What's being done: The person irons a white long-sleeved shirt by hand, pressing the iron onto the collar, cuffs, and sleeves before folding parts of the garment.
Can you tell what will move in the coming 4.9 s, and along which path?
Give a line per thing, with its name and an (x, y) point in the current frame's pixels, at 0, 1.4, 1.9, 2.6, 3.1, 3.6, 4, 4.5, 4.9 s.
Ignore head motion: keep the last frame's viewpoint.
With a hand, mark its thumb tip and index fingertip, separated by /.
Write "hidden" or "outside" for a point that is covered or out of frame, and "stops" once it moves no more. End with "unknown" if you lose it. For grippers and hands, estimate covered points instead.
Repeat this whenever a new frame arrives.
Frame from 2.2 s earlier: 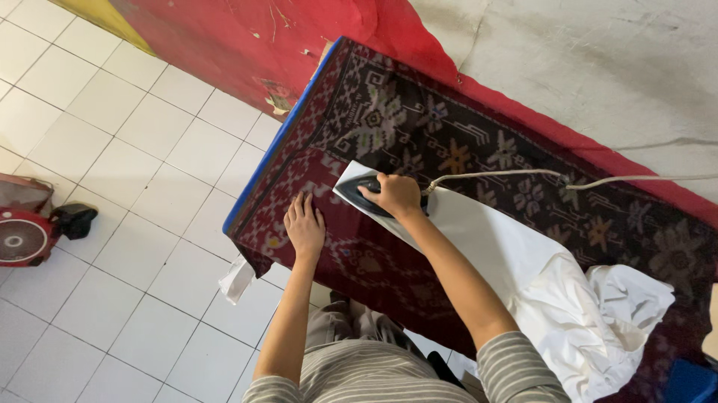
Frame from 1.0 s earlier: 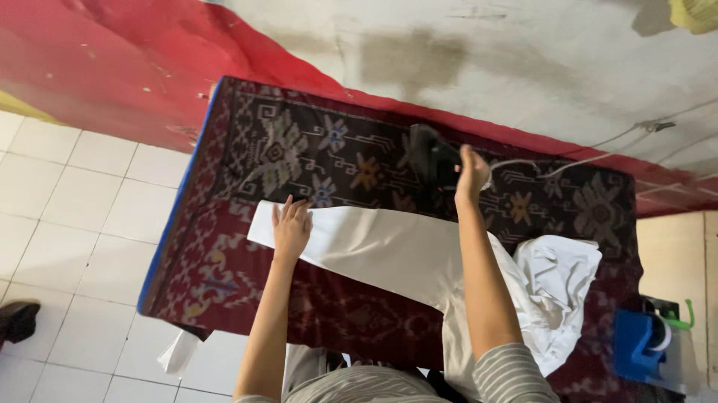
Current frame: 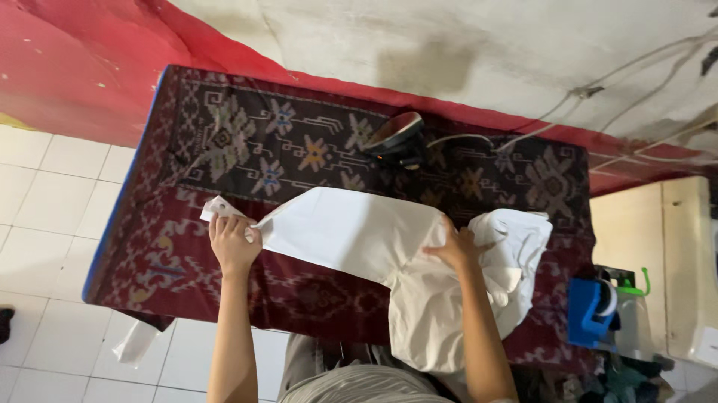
black clothes iron: (396, 140) (396, 140) (396, 140) (396, 140) (396, 140) (400, 138) (386, 185) (417, 247) (422, 261)
white long-sleeved shirt: (432, 269) (533, 209) (489, 236) (489, 237) (488, 233) (485, 239) stops
left hand: (250, 224)/(250, 221) (293, 212)/(294, 203) (283, 234)/(287, 226) (314, 241)/(314, 230) (399, 297)/(405, 291) (299, 218)/(290, 200) (293, 216)/(284, 200) stops
right hand: (421, 250)/(447, 214) (532, 264)/(557, 249) (455, 298)/(483, 283) (456, 288)/(454, 280) (435, 216)/(433, 214) (413, 155)/(415, 145) (387, 176)/(398, 172) (415, 231)/(432, 237) (424, 245)/(439, 257)

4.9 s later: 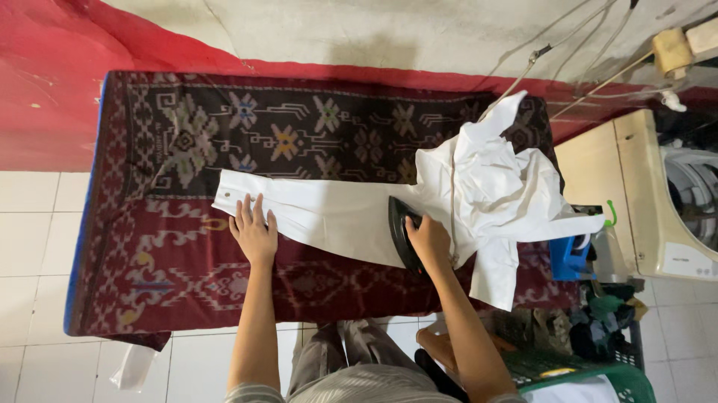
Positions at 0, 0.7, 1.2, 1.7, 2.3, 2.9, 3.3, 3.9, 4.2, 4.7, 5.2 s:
black clothes iron: (407, 234) (418, 240) (417, 238) (401, 206) (396, 220) (388, 236) (377, 228) (367, 208) (363, 254) (340, 198) (291, 194)
left hand: (271, 210)/(259, 193) (272, 212)/(261, 196) (270, 212)/(258, 196) (271, 213)/(259, 196) (270, 214)/(257, 198) (269, 212)/(257, 196) (253, 209)/(229, 206) (239, 212)/(219, 216) (236, 210)/(221, 207) (232, 215)/(227, 206) (230, 217)/(226, 210)
right hand: (407, 217)/(422, 226) (422, 223)/(437, 231) (420, 221)/(435, 230) (401, 179)/(416, 189) (394, 196)/(409, 205) (388, 219)/(405, 228) (375, 207)/(392, 214) (361, 185)/(378, 190) (358, 251)/(375, 245) (331, 194)/(347, 186) (281, 191)/(298, 184)

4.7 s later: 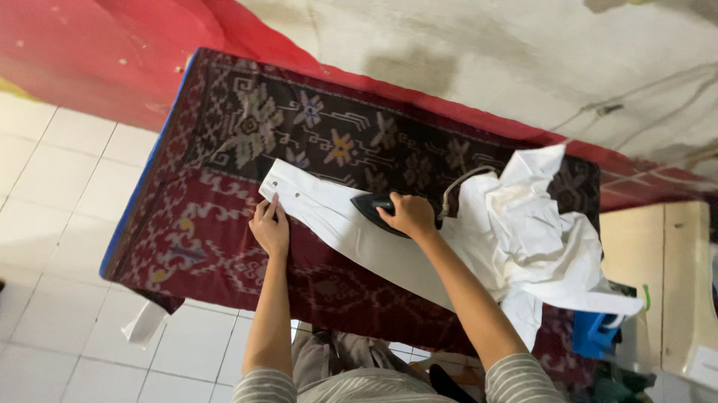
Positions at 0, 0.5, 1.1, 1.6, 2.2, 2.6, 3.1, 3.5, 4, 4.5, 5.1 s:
black clothes iron: (388, 214) (343, 198) (384, 228) (346, 209) (386, 255) (376, 247) (341, 224) (395, 255) (355, 233) (366, 247) (381, 263)
left hand: (280, 204)/(277, 195) (278, 206)/(276, 199) (276, 206)/(273, 196) (278, 204)/(265, 193) (281, 206)/(266, 193) (280, 206)/(266, 193) (275, 205)/(264, 192) (280, 205)/(264, 193) (290, 234)/(275, 216) (287, 232)/(270, 217) (283, 232)/(268, 216)
right hand: (379, 208)/(396, 204) (332, 193)/(349, 191) (374, 223)/(388, 216) (337, 205)/(354, 203) (375, 250)/(391, 248) (367, 238)/(384, 241) (329, 220)/(348, 220) (386, 245)/(399, 241) (341, 222)/(361, 224) (356, 235)/(375, 238) (374, 257)/(391, 254)

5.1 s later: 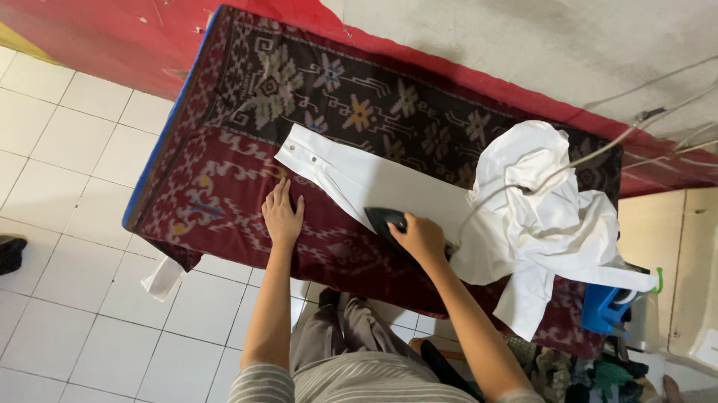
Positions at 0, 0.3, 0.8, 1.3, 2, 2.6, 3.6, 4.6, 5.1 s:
black clothes iron: (397, 232) (397, 242) (354, 197) (375, 220) (420, 247) (395, 197) (349, 159) (343, 201) (314, 184)
left hand: (301, 197)/(287, 180) (293, 202)/(287, 186) (290, 202)/(285, 190) (287, 202)/(283, 191) (288, 203)/(284, 191) (309, 193)/(306, 179) (301, 192)/(298, 177) (275, 195)/(271, 179) (261, 198)/(256, 183)
right hand: (391, 225)/(408, 224) (387, 234)/(406, 236) (342, 186)/(361, 189) (365, 213)/(384, 218) (412, 236)/(430, 239) (386, 186)/(408, 191) (334, 150)/(351, 148) (330, 188)/(351, 189) (295, 166)/(313, 171)

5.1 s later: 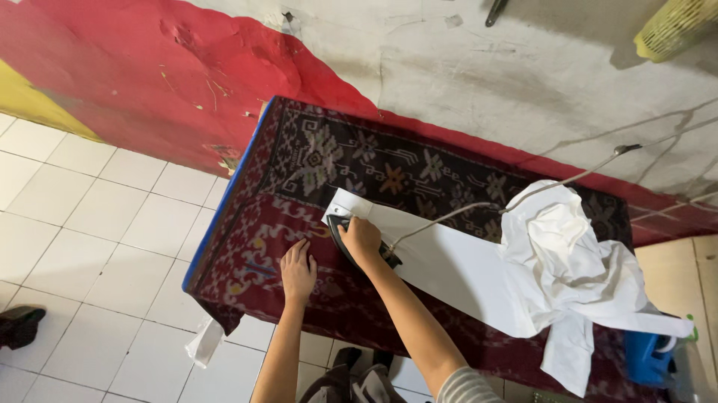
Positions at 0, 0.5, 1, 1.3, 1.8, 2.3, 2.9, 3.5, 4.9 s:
black clothes iron: (357, 241) (353, 238) (409, 265) (464, 290) (501, 269) (514, 171) (516, 165) (522, 167) (522, 167)
left hand: (311, 254)/(306, 241) (310, 254)/(306, 242) (314, 252)/(312, 239) (365, 246)/(365, 235) (427, 241)/(429, 229) (442, 230)/(439, 216) (458, 226)/(458, 214) (473, 237)/(475, 223) (550, 352)/(557, 323)
right hand: (340, 225)/(355, 229) (337, 223)/(353, 228) (402, 250)/(419, 256) (459, 275)/(476, 284) (498, 245)/(509, 258) (514, 184)/(525, 183) (510, 179)/(521, 176) (521, 205)/(531, 191) (596, 358)/(594, 353)

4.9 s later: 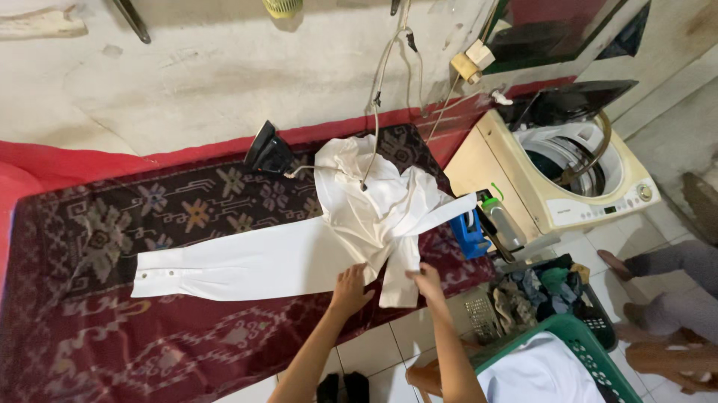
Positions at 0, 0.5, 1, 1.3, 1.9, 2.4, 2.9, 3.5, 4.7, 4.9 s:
white long-sleeved shirt: (359, 224) (359, 216) (340, 231) (316, 230) (307, 246) (307, 250) (279, 257) (262, 258) (213, 341) (212, 343)
left hand: (371, 292)/(363, 265) (368, 273)/(368, 268) (291, 281)/(290, 275) (230, 281)/(222, 277) (317, 274)/(319, 273) (327, 295)/(319, 285) (219, 275)/(212, 261) (225, 272)/(238, 298) (234, 293)/(233, 318) (199, 294)/(210, 315)
right hand: (405, 272)/(408, 267) (389, 276)/(403, 244) (346, 268)/(354, 235) (351, 255)/(350, 241) (319, 255)/(313, 244) (319, 233)/(318, 223) (308, 273)/(309, 265) (322, 276)/(325, 251) outside (274, 401)/(268, 373)

